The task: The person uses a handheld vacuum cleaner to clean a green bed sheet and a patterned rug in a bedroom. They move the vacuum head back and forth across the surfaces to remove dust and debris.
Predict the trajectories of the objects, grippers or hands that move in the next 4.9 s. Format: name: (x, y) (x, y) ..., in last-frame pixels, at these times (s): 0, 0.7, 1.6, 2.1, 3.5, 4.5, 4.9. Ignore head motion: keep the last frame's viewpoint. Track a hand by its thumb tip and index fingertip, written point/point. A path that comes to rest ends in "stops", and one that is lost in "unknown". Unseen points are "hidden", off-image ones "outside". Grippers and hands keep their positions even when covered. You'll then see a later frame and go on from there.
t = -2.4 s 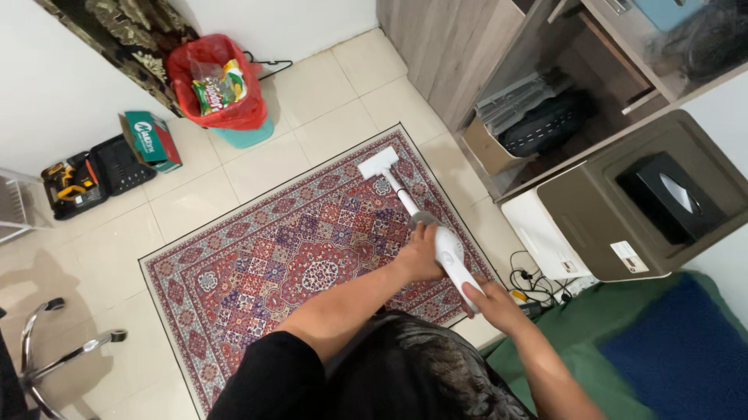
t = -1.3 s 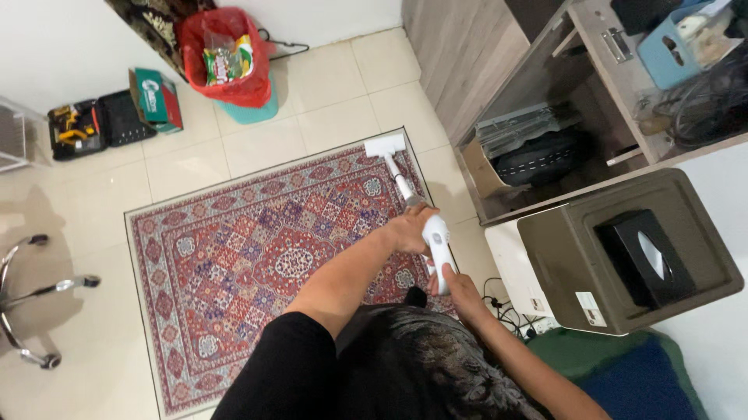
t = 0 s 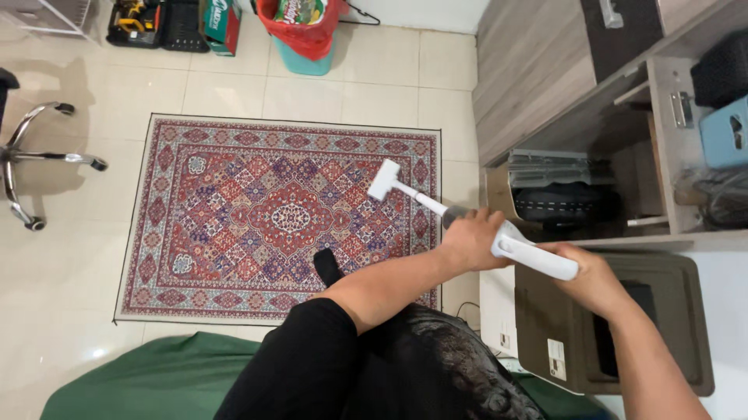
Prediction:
white stick vacuum cleaner: (465, 222) (350, 173) (444, 246) (358, 210) (280, 376) (274, 256) (245, 256)
left hand: (512, 262)/(495, 221) (388, 205)/(377, 170) (462, 308)/(479, 261) (358, 264)/(387, 227) outside (214, 271)/(275, 261) (179, 253)/(228, 285)
right hand: (547, 269)/(537, 250) (418, 218)/(407, 201) (476, 342)/(485, 326) (359, 295)/(371, 283) outside (169, 272)/(180, 281) (133, 262)/(138, 255)

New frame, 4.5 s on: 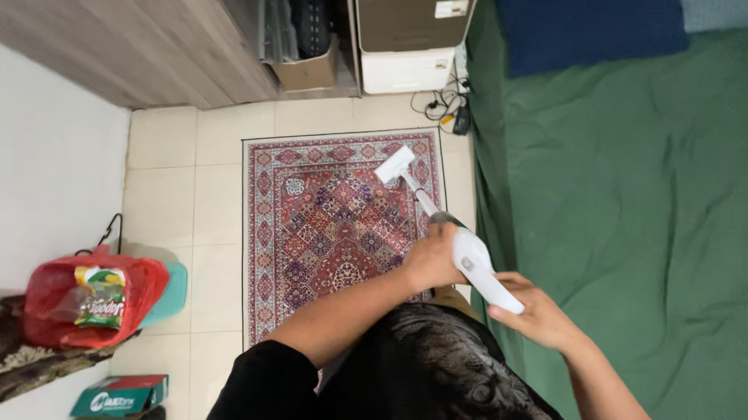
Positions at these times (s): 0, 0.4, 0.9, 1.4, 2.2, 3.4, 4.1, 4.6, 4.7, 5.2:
white stick vacuum cleaner: (446, 225) (451, 256) (437, 210) (443, 218) (439, 226) outside outside (412, 355) (405, 339) (394, 315)
left hand: (474, 278)/(449, 228) (468, 314)/(484, 262) (443, 263)/(465, 218) (449, 267)/(459, 224) (443, 274)/(456, 233) outside outside (417, 408)/(421, 358) (412, 389)/(415, 341) (402, 364)/(413, 319)
right hand: (491, 313)/(493, 307) (489, 355)/(477, 361) (451, 291)/(442, 283) (457, 302)/(459, 316) (438, 307)/(434, 320) outside outside outside outside (403, 408)/(392, 402)

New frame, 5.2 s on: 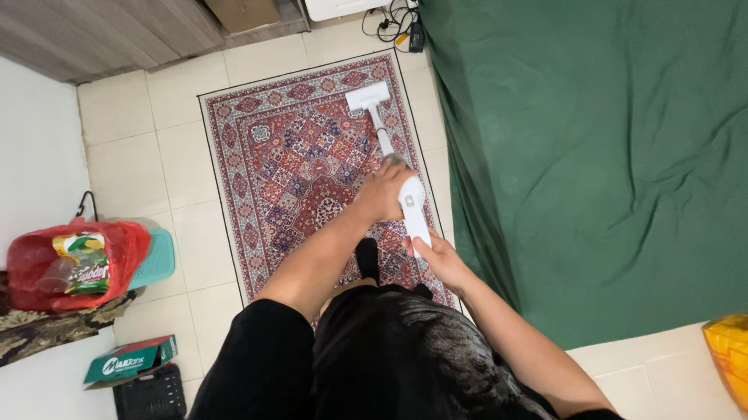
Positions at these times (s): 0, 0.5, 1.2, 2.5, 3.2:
white stick vacuum cleaner: (394, 167) (430, 221) (452, 271) (342, 163) (368, 264)
left hand: (409, 213)/(412, 172) (456, 268)/(462, 229) (491, 324)/(491, 278) (369, 197)/(369, 163) (398, 301)/(401, 260)
right hand: (415, 240)/(405, 243) (477, 292)/(469, 311) (524, 352)/(513, 366) (353, 208)/(358, 185) (392, 320)/(395, 294)

